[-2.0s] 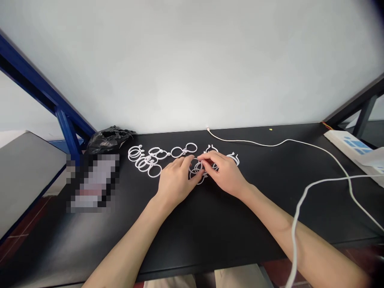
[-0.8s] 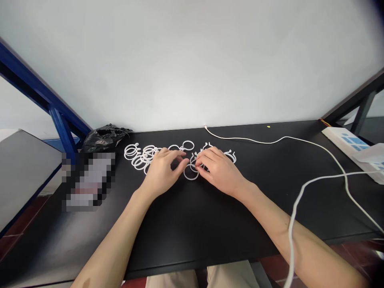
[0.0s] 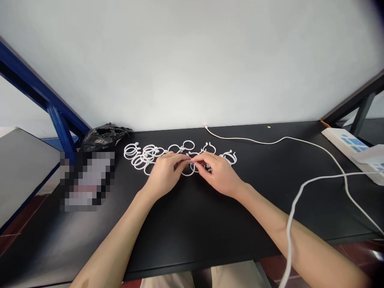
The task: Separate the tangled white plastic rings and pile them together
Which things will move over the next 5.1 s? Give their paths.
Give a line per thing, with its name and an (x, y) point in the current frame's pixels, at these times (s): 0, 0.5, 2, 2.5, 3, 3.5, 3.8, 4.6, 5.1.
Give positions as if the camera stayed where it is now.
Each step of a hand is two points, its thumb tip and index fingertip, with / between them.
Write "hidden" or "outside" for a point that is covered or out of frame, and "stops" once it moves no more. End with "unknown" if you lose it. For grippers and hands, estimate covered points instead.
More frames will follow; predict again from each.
white plastic ring: hidden hidden hidden hidden (196, 164) (191, 153) (189, 150) (191, 158) (191, 159)
left hand: (188, 161)/(192, 161) (196, 170)/(195, 160) (181, 158)/(189, 156) (194, 166)/(195, 153) (164, 150)/(159, 141) (187, 156)/(189, 156) (189, 157)/(188, 160) (192, 164)/(193, 167) (193, 166)/(194, 168)
right hand: (198, 165)/(191, 163) (200, 161)/(193, 160) (197, 166)/(188, 162) (200, 160)/(192, 160) (197, 168)/(199, 166) (198, 162)/(195, 163) (201, 160)/(197, 145) (201, 159)/(197, 159) (202, 159)/(196, 158)

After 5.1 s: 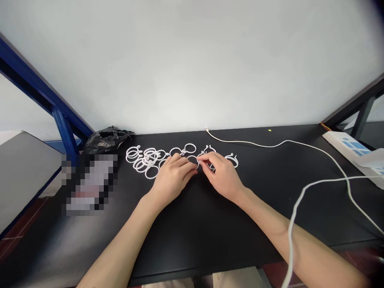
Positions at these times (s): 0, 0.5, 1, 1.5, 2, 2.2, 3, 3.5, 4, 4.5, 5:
white plastic ring: (192, 162) (175, 152) hidden hidden hidden hidden hidden hidden hidden hidden hidden
white plastic ring: hidden (203, 160) (202, 158) (195, 157) (188, 170) (189, 169) hidden hidden hidden hidden hidden
white plastic ring: (190, 148) (190, 148) (190, 148) (190, 148) (190, 148) (190, 148) (190, 148) (182, 146) (185, 167) (186, 167) (175, 158)
left hand: (194, 169)/(195, 171) (176, 157)/(175, 160) (178, 158)/(177, 157) (188, 160)/(191, 162) (182, 159)/(187, 165) (186, 160)/(189, 165) (164, 157)/(158, 147) (176, 160)/(179, 144) (194, 171)/(195, 161) (191, 171)/(194, 157) (178, 160)/(179, 148)
right hand: (203, 162)/(197, 161) (202, 162)/(198, 154) (199, 166)/(196, 165) (202, 162)/(194, 151) (200, 169)/(191, 164) (201, 166)/(192, 165) (196, 162)/(193, 157) (182, 152)/(177, 150) (196, 165)/(191, 163) (198, 165)/(188, 163) (206, 155)/(203, 150)

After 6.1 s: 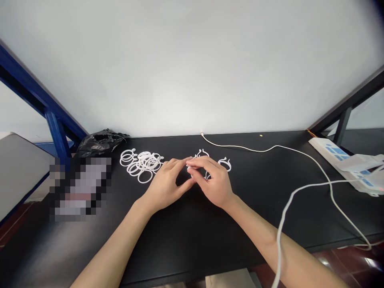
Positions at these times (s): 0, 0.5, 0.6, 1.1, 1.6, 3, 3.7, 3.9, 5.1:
white plastic ring: (190, 168) (182, 164) (183, 164) (182, 166) hidden hidden hidden hidden hidden
left hand: (192, 177)/(193, 161) (186, 170)/(185, 155) (186, 170)/(185, 156) (188, 172)/(188, 160) (155, 156)/(146, 147) (186, 170)/(188, 173) (182, 167)/(186, 170) (182, 168)/(186, 171) (155, 157)/(158, 153)
right hand: (192, 168)/(187, 163) (195, 165)/(186, 159) (196, 166)/(186, 160) (194, 166)/(189, 166) (198, 167)/(196, 165) (197, 162)/(193, 155) (197, 164)/(192, 163) (197, 165)/(192, 164) (203, 165)/(202, 162)

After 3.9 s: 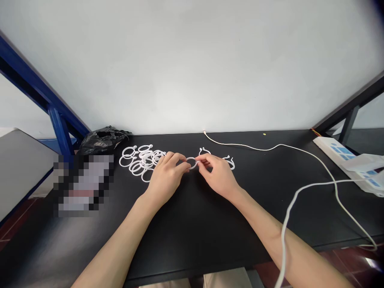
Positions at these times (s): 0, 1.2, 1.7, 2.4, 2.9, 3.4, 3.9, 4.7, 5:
white plastic ring: (205, 154) (205, 155) (189, 156) (187, 163) (186, 164) hidden hidden hidden hidden
white plastic ring: hidden hidden hidden hidden hidden (218, 164) (218, 163) (191, 166) (190, 166)
left hand: (185, 166)/(188, 169) (158, 155)/(161, 151) (193, 164)/(193, 156) (187, 169)/(192, 151) (193, 171)/(192, 157) (160, 152)/(154, 142) (168, 154)/(166, 148) (195, 172)/(196, 160) (193, 171)/(193, 156)
right hand: (200, 163)/(195, 162) (206, 163)/(205, 160) (198, 164)/(193, 165) (198, 164)/(190, 159) (196, 165)/(192, 164) (219, 148)/(218, 145) (211, 158)/(213, 158) (200, 163)/(190, 159) (200, 164)/(192, 161)

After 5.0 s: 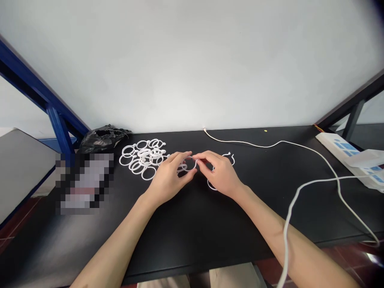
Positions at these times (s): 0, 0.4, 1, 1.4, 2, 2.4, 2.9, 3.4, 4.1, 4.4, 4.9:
white plastic ring: (190, 163) (190, 161) (193, 157) (181, 151) (158, 146) (175, 146) (175, 146) (175, 146) hidden hidden hidden
white plastic ring: (182, 168) (182, 168) (185, 164) (193, 162) (197, 157) (199, 168) (189, 162) (192, 161) (194, 160) (193, 162) hidden
left hand: (194, 169)/(193, 154) (193, 167)/(192, 154) (194, 162)/(193, 153) (188, 155)/(187, 149) (164, 150)/(160, 138) (194, 170)/(203, 165) (192, 169)/(190, 173) (191, 163)/(191, 156) (180, 157)/(182, 148) (196, 169)/(196, 154) (155, 151)/(148, 141)
right hand: (200, 161)/(192, 159) (200, 160)/(194, 154) (191, 167)/(191, 171) (196, 162)/(198, 166) (201, 154)/(202, 160) (199, 161)/(193, 161) (195, 164)/(192, 158) (201, 160)/(195, 159) (202, 159)/(194, 158) (201, 158)/(195, 158) (209, 155)/(202, 153)

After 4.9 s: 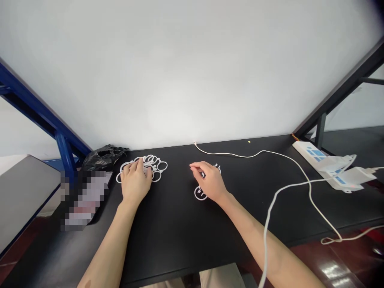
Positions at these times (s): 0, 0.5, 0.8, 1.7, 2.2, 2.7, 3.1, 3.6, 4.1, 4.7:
white plastic ring: hidden hidden hidden (181, 182) (176, 184) (174, 185) (167, 182) (178, 184) (181, 182) (181, 187)
tangled white plastic rings: (201, 192) (201, 192) (202, 190) (187, 192) (184, 195) (182, 195) (185, 190) (185, 195) stops
left hand: (150, 166)/(144, 158) (152, 168)/(145, 159) (163, 170)/(157, 158) (178, 180)/(178, 181) (174, 180)/(173, 180) (173, 180)/(174, 176) (166, 176)/(166, 177) (175, 182)/(175, 178) (183, 188)/(183, 174) (185, 190)/(182, 180)
right hand: (195, 168)/(189, 167) (214, 183)/(210, 180) (208, 199)/(202, 196) (187, 183)/(183, 177) (188, 190)/(181, 180) (177, 208)/(181, 195) (184, 196)/(186, 193) (187, 188)/(185, 185) (190, 183)/(185, 180) (191, 183)/(184, 182)

